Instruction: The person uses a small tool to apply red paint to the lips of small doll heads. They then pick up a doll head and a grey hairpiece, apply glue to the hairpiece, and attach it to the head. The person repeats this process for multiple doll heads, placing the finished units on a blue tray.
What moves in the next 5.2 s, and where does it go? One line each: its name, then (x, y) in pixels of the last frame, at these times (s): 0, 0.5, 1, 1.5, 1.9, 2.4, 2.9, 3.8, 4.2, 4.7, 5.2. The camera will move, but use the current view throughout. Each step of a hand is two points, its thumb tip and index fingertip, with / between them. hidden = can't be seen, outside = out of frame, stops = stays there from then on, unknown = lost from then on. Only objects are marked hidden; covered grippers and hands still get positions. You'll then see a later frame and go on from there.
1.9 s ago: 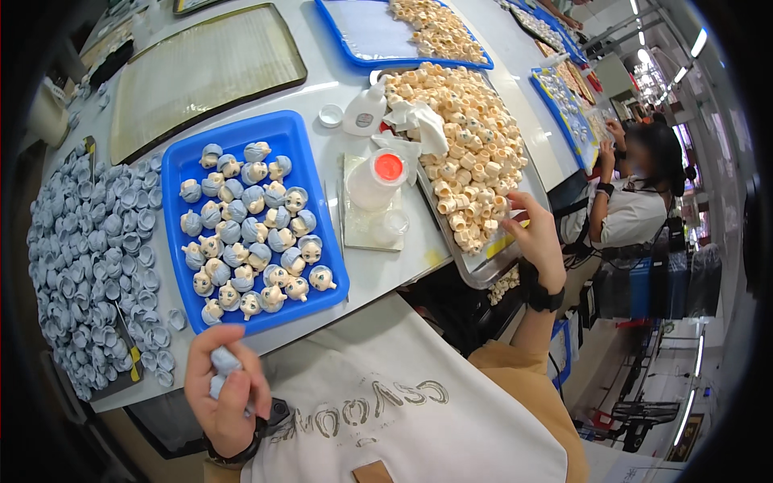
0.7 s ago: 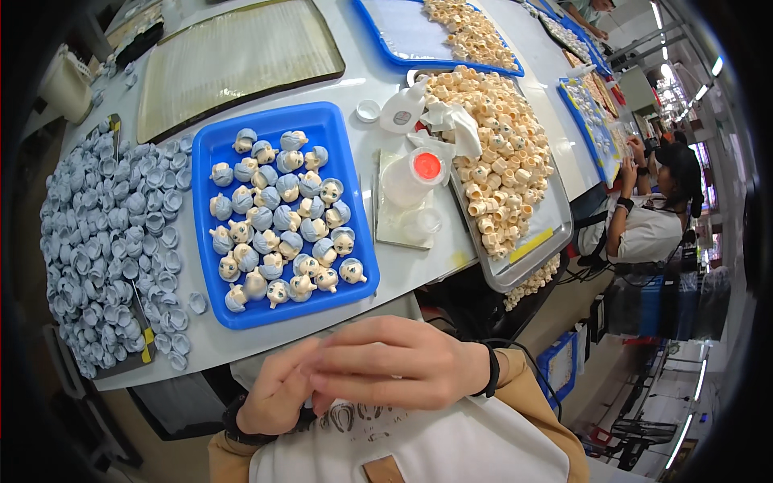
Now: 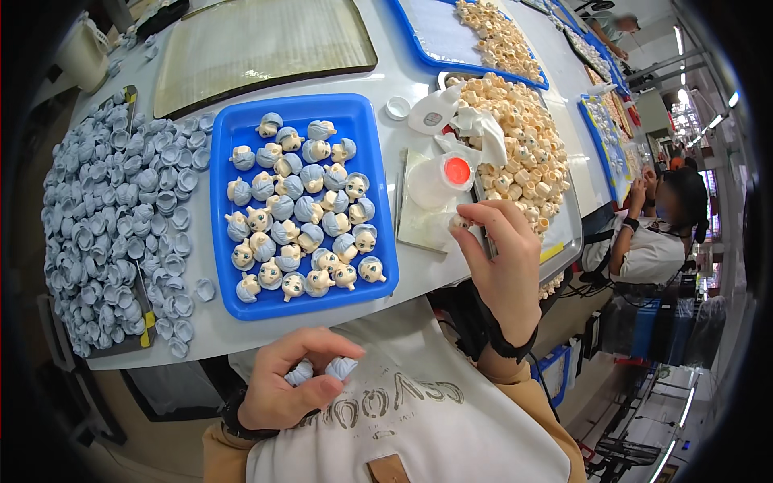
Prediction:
cream doll head: (460, 223) (462, 229) (367, 347) (352, 343) (358, 282) (350, 256) stops
grey-blue doll hairpiece: (342, 367) (338, 346) (348, 339) (356, 356) (353, 292) (357, 267) stops
cream doll head: hidden hidden hidden hidden hidden hidden (550, 241) (368, 344) (365, 321) (469, 231) (460, 229)
grey-blue doll hairpiece: hidden hidden hidden hidden hidden hidden (320, 335) (328, 342) (326, 339) (342, 345) (333, 326)
bunch of grey-blue hairpieces: (300, 373) (291, 361) (296, 355) (304, 367) (229, 366) (250, 345) (295, 368) (300, 359) (303, 355) (307, 360) (298, 348)
left hand: (337, 383)/(352, 345) (334, 364)/(342, 317) (333, 348)/(335, 321) (341, 352)/(336, 301) (180, 298)/(201, 331) (221, 305)/(250, 311) (294, 329)/(332, 280) (324, 334)/(346, 326) (325, 342)/(345, 325) (344, 365)/(346, 320) (322, 343)/(331, 296)
right hand: (460, 231)/(468, 214) (466, 241)/(477, 224) (369, 358)/(374, 336) (342, 368)/(349, 328) (359, 305)/(350, 269) (498, 273)/(508, 239) (553, 247)/(555, 232) (362, 361)/(366, 332) (369, 336)/(356, 315) (467, 240)/(476, 218) (459, 239)/(470, 220)

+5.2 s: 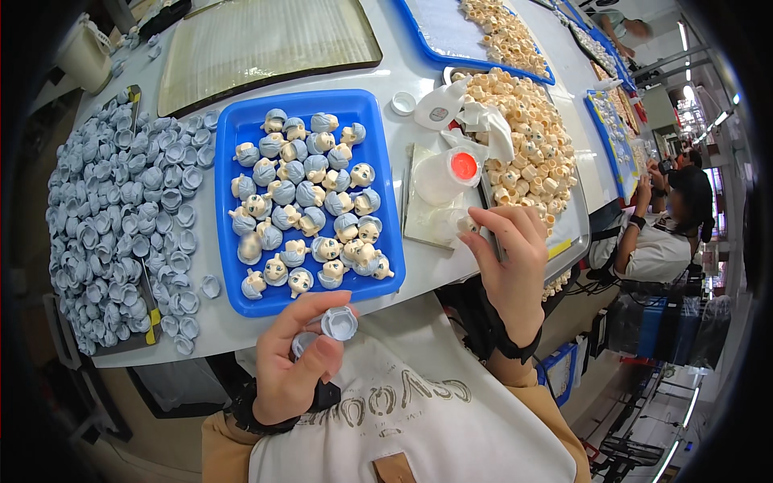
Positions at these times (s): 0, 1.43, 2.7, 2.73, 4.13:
cream doll head: (467, 225) (368, 315) (331, 227) stops
grey-blue doll hairpiece: (339, 322) (364, 325) (346, 241) stops
cream doll head: hidden hidden (565, 246) (557, 257) (471, 226)
bunch of grey-blue hairpieces: (304, 345) hidden (299, 364) (302, 365) (308, 363)
left hand: (328, 340)/(338, 293) (293, 321)/(323, 309) (328, 365)/(344, 321) (337, 365)/(353, 322) (343, 361)/(362, 318)
right hand: (467, 235)/(478, 215) (351, 340)/(360, 294) (563, 252)/(568, 237) (547, 267)/(553, 249) (478, 238)/(479, 214)

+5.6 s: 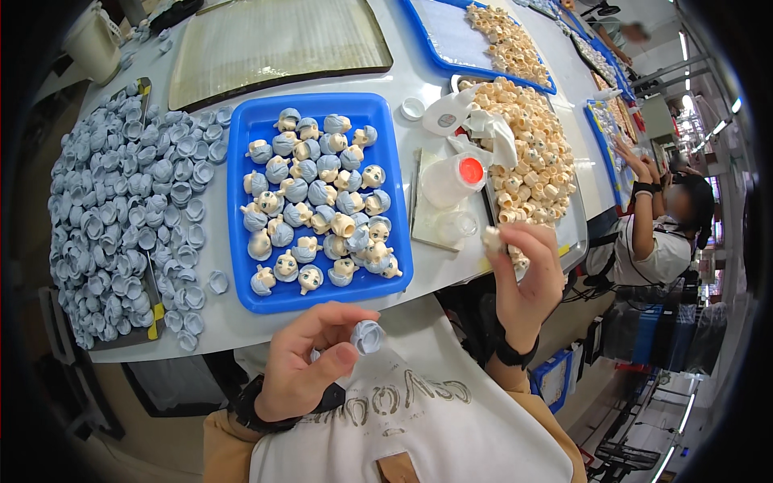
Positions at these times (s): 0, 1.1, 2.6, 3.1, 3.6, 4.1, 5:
cream doll head: (344, 226) (344, 226) (346, 227) (352, 319) (348, 328) (474, 255) (472, 228)
grey-blue doll hairpiece: (358, 239) (358, 239) (357, 240) (341, 328) (334, 330) (341, 321) (335, 313)
cream doll head: (493, 238) (362, 346) hidden hidden hidden hidden hidden
grey-blue doll hairpiece: (367, 336) (354, 351) hidden hidden hidden hidden hidden
bunch of grey-blue hairpieces: (315, 356) hidden hidden (291, 352) (291, 349) (292, 347) (310, 356)
left hand: (353, 349)/(368, 314) (335, 327)/(368, 339) (284, 336)/(324, 321) (322, 334)/(334, 279) (315, 329)/(342, 299) (326, 331)/(337, 293) (308, 314)/(333, 286)
right hand: (485, 256)/(500, 237) (353, 363)/(352, 315) (358, 253)/(349, 217) (357, 335)/(361, 297) (360, 348)/(368, 320) (463, 277)/(474, 247) (475, 239)/(483, 223)

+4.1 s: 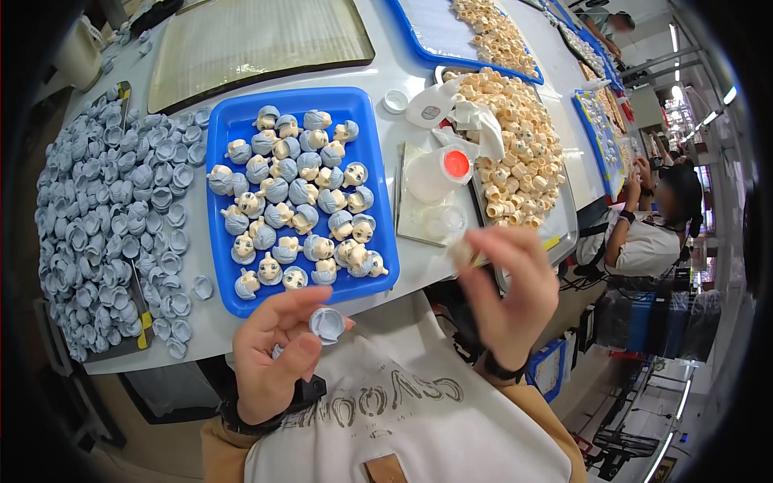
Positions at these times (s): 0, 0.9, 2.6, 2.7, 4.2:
cream doll head: (461, 252) (460, 223) (353, 330) (351, 331) hidden
grey-blue doll hairpiece: (326, 324) (320, 316) (349, 341) (347, 342) hidden
bunch of grey-blue hairpieces: (278, 353) (296, 360) hidden hidden hidden
left hand: (311, 335)/(322, 295) (293, 319)/(318, 287) (336, 332)/(322, 274) (334, 331)/(320, 274) (251, 166)/(229, 160)
right hand: (451, 275)/(462, 244) (463, 234)/(471, 218) (345, 358)/(349, 308) (343, 356)/(348, 307) (446, 320)/(456, 288)

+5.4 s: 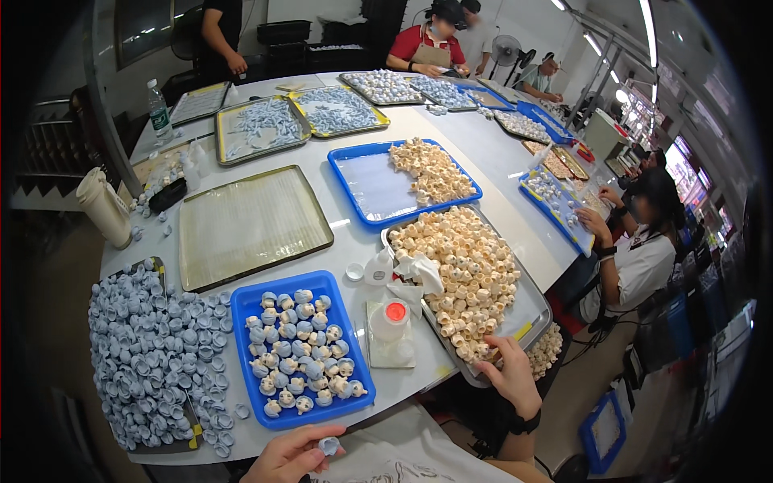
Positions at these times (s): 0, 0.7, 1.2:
cream doll head: (490, 355) (497, 346) (361, 444)
left hand: (324, 452)/(341, 429) (331, 462)/(346, 446) (362, 460)/(371, 452)
right hand: (479, 364)/(489, 341) (491, 359)/(494, 340) (377, 465)/(359, 450)

